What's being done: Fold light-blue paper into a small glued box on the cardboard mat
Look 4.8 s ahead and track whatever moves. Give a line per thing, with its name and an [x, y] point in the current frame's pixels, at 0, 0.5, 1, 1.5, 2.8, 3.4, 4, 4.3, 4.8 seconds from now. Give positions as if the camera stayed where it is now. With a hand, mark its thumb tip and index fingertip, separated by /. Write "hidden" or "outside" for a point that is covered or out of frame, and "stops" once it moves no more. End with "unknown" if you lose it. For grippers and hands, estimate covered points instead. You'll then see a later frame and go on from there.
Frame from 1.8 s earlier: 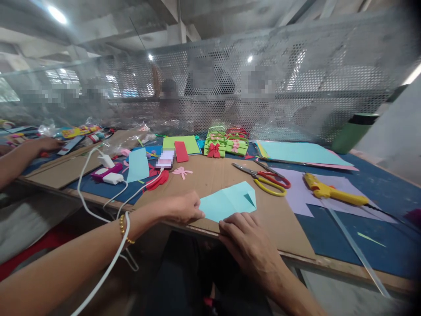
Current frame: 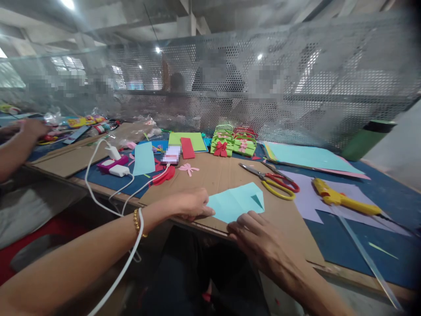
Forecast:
left hand: [213, 214]/[198, 214] [213, 215]/[199, 219] [224, 219]/[203, 215] [203, 214]/[197, 214] [237, 256]/[232, 222] [231, 250]/[231, 222] [225, 250]/[221, 215] [219, 229]/[216, 199] [230, 238]/[218, 197]
right hand: [234, 232]/[231, 236] [232, 234]/[230, 233] [233, 233]/[227, 229] [234, 235]/[228, 231] [237, 242]/[235, 241] [249, 244]/[236, 235] [273, 227]/[263, 211] [252, 225]/[248, 208] [245, 237]/[248, 207]

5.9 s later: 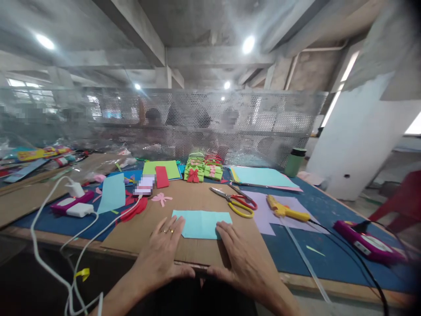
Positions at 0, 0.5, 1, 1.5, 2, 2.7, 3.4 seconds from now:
left hand: [191, 273]/[186, 222] [194, 272]/[187, 232] [193, 269]/[188, 238] [208, 269]/[195, 240] [205, 255]/[203, 234] [212, 274]/[210, 235] [202, 277]/[195, 227]
right hand: [209, 270]/[217, 227] [207, 271]/[215, 237] [206, 277]/[209, 246] [203, 266]/[209, 244] [199, 263]/[202, 238] [208, 268]/[208, 240] [212, 266]/[215, 238]

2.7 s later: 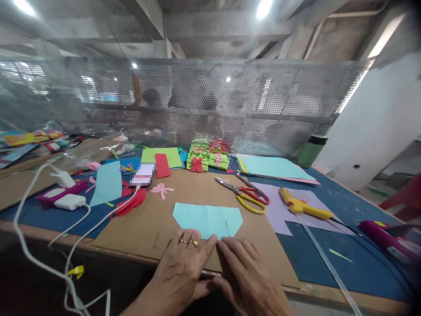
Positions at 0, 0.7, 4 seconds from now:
left hand: [220, 279]/[217, 235] [209, 286]/[201, 228] [199, 272]/[194, 230]
right hand: [216, 275]/[216, 242] [220, 272]/[223, 239] [226, 194]/[225, 196]

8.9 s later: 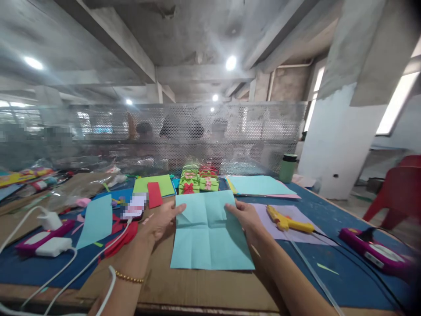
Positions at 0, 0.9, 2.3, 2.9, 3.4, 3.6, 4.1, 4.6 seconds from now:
light-blue creased paper sheet: [209, 228] [202, 249] [198, 265] [203, 259] [211, 256] [211, 257] [205, 260] [204, 259]
yellow hot glue gun: [286, 222] [286, 222] [286, 222] [286, 222] [286, 222] [286, 222] [286, 222] [272, 217]
left hand: [185, 204]/[184, 207] [192, 212]/[191, 215] [189, 214]/[175, 225] [191, 227]/[186, 232] [191, 233]/[187, 233] [190, 228]/[187, 233] [188, 226]/[185, 233] [189, 212]/[186, 225]
right hand: [222, 205]/[222, 209] [218, 211]/[225, 220] [196, 249]/[184, 246] [201, 249]/[194, 253] [236, 205]/[233, 208] [260, 195]/[256, 199] [282, 194]/[281, 200] [288, 224]/[281, 221]

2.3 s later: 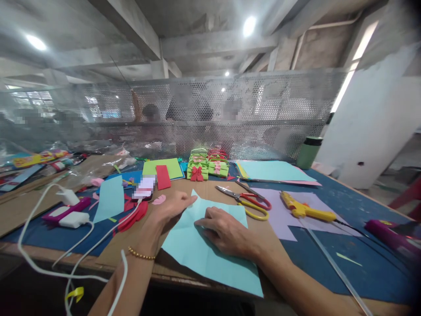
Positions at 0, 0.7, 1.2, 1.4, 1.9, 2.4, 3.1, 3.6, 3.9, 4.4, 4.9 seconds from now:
light-blue creased paper sheet: [209, 246] [215, 241] [223, 238] [222, 239] [216, 240] stops
yellow hot glue gun: [303, 210] [303, 210] [303, 210] [303, 210] [303, 210] [294, 204] [261, 195] [249, 196] [243, 196] [235, 197] [236, 198]
left hand: [200, 197]/[185, 207] [202, 210]/[197, 214] [202, 215]/[198, 215] [201, 210]/[198, 215] [199, 209]/[196, 215] [200, 195]/[197, 207] unknown
right hand: [208, 231]/[195, 227] [212, 231]/[205, 234] [254, 190]/[249, 193] [283, 180]/[277, 185] [308, 180]/[305, 187] [308, 212]/[301, 208] [257, 208]/[253, 214] unknown

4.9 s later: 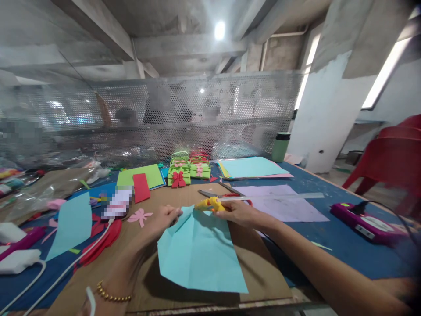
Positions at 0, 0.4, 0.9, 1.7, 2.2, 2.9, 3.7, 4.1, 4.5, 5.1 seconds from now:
yellow hot glue gun: [213, 205] [213, 203] [213, 205] [213, 206] [213, 206] [213, 207] [214, 205] [224, 195] [227, 192] [233, 189]
left hand: [184, 208]/[178, 224] [185, 209]/[176, 225] [185, 208]/[177, 224] [186, 209]/[178, 223] [186, 209]/[177, 225] [184, 210]/[178, 223] [187, 210]/[179, 223] [188, 216]/[183, 218] [191, 215]/[199, 214] [183, 216]/[189, 215]
right hand: [213, 214]/[217, 217] [213, 212]/[216, 216] [213, 214]/[217, 218] [213, 214]/[217, 217] [213, 215]/[215, 218] [214, 216]/[218, 218] [215, 214]/[222, 218] [223, 204]/[228, 208] [226, 202]/[230, 208] [230, 198]/[227, 203]

